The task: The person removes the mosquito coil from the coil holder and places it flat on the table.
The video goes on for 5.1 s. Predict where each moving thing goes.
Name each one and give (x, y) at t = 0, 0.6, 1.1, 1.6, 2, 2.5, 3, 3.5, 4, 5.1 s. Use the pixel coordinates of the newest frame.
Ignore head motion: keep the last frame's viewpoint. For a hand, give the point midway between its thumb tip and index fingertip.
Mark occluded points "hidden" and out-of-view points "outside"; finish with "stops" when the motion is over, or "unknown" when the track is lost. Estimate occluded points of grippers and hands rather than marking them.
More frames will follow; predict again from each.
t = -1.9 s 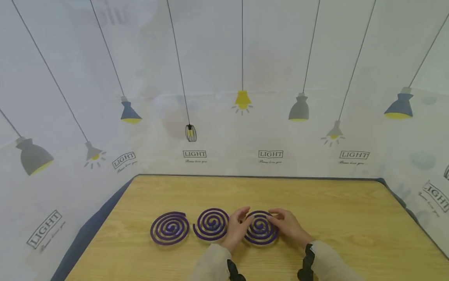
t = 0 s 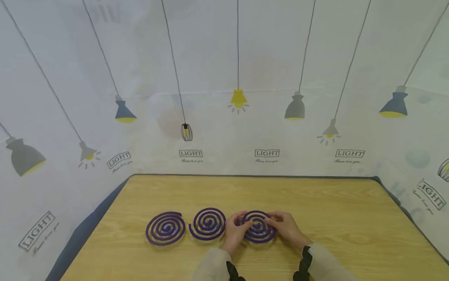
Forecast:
purple spiral mosquito coil: (258, 226) (258, 225) (258, 222) (257, 217) (254, 211) (253, 206) (254, 204) (255, 203) (258, 202) (258, 206)
left hand: (249, 213) (249, 211) (249, 209) (248, 204) (243, 199) (239, 196) (238, 196) (240, 196) (242, 197) (243, 204)
right hand: (264, 213) (265, 210) (266, 208) (265, 203) (264, 200) (265, 195) (265, 194) (266, 193) (270, 194) (271, 199)

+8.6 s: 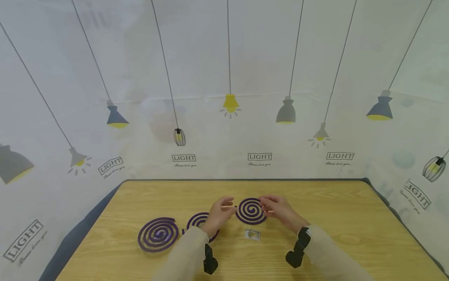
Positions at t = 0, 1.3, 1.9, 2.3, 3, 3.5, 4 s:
purple spiral mosquito coil: (200, 224) (200, 224) (200, 224) (202, 228) (205, 229) (210, 229) (214, 229)
small metal coil holder: (203, 232) (203, 232) (203, 232) (204, 232) (207, 232) (211, 232) (217, 232)
left hand: (235, 200) (195, 200) (195, 208) (198, 213) (202, 213) (206, 214) (209, 212)
right hand: (259, 196) (218, 205) (220, 214) (217, 218) (220, 218) (223, 218) (226, 215)

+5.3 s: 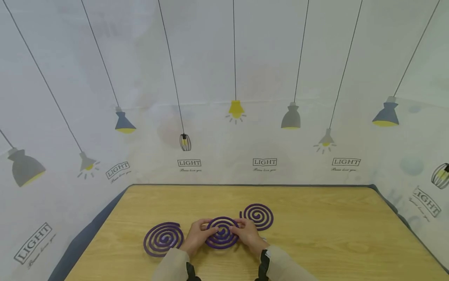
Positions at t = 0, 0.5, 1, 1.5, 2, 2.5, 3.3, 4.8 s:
purple spiral mosquito coil: (222, 233) (221, 229) (219, 224) (215, 219) (216, 210) (217, 205) (220, 212) (222, 214)
left hand: (217, 220) (216, 215) (213, 211) (210, 206) (207, 199) (205, 199) (208, 207) (210, 209)
right hand: (232, 221) (232, 218) (231, 213) (230, 211) (230, 206) (231, 203) (235, 207) (236, 208)

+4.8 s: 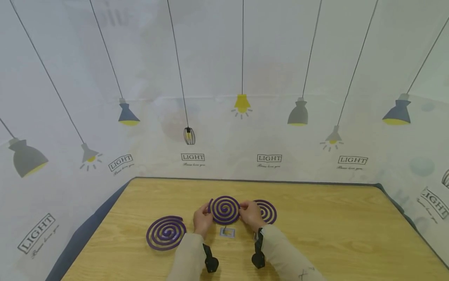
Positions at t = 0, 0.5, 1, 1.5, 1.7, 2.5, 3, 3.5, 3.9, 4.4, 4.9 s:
left hand: (213, 204) (212, 206) (212, 207) (212, 207) (212, 207) (213, 198) (204, 198) (189, 201) (178, 203) (161, 206) (157, 215)
right hand: (239, 204) (239, 204) (239, 204) (240, 204) (240, 204) (230, 204) (220, 210) (202, 215) (195, 220) (193, 222) (191, 225)

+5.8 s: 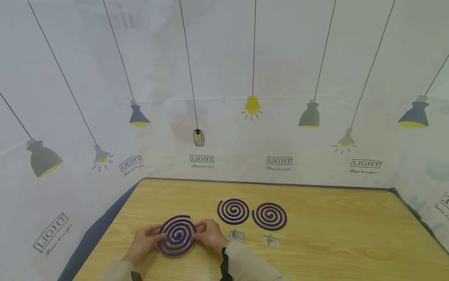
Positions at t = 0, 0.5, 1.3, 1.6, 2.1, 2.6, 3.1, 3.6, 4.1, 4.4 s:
purple spiral mosquito coil: (177, 235) (185, 236) (196, 236) (199, 235) (201, 234) (202, 235) (202, 233) (202, 228) (202, 219) (201, 217)
small metal coil holder: (180, 238) (187, 238) (197, 239) (200, 239) stops
left hand: (168, 226) (175, 227) (186, 224) (189, 223) (191, 222) (193, 221) (193, 219) (192, 214) (192, 208) (191, 206)
right hand: (195, 228) (203, 228) (212, 226) (213, 222) (214, 221) (215, 222) (215, 220) (215, 214) (217, 209) (216, 208)

